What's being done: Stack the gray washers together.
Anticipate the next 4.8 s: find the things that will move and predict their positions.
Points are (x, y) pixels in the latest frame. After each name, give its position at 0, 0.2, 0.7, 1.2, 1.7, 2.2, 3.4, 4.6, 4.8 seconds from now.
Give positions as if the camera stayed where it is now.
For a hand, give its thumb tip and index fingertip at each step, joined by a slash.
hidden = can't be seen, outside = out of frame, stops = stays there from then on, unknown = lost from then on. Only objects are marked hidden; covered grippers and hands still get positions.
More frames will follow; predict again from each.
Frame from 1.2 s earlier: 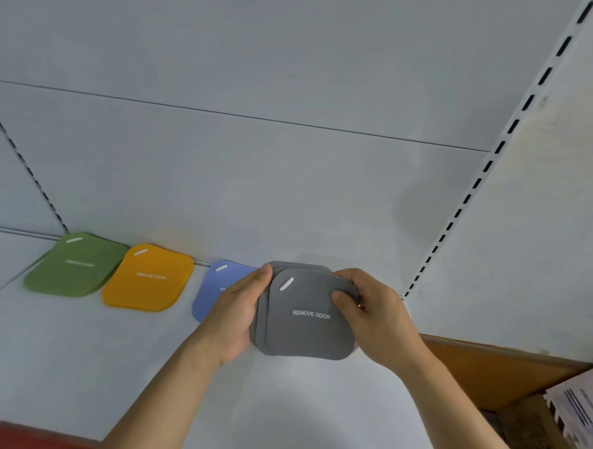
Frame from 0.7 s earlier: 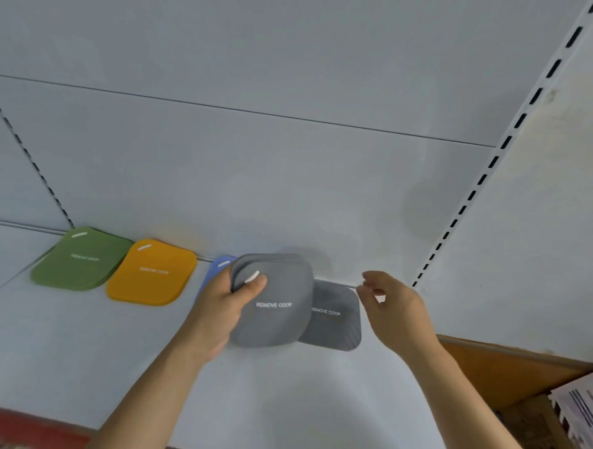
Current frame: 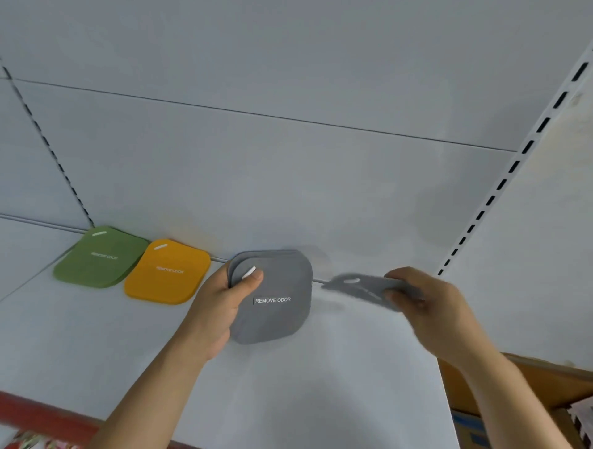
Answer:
stack of gray silicone pads: (271, 296) (296, 293) (339, 299) (354, 312) (358, 305) (354, 300) (350, 296) (336, 309) (335, 307)
single gray silicone pad: (370, 292) (369, 319) (356, 319) (355, 325) (358, 313) (354, 311) (349, 300) (337, 308) (336, 305)
left hand: (259, 273)/(265, 262) (290, 269)/(292, 259) (328, 301)/(347, 285) (330, 312)/(338, 293) (331, 320)/(343, 296) (327, 307)/(338, 288) (319, 292)/(326, 296) (329, 346)/(304, 317) (320, 342)/(297, 325)
right hand: (393, 296)/(387, 295) (394, 303)/(384, 299) (369, 304)/(379, 301) (359, 329)/(372, 305) (365, 329)/(375, 307) (371, 322)/(374, 302) (374, 315)/(368, 305) (348, 344)/(361, 317) (348, 344)/(361, 323)

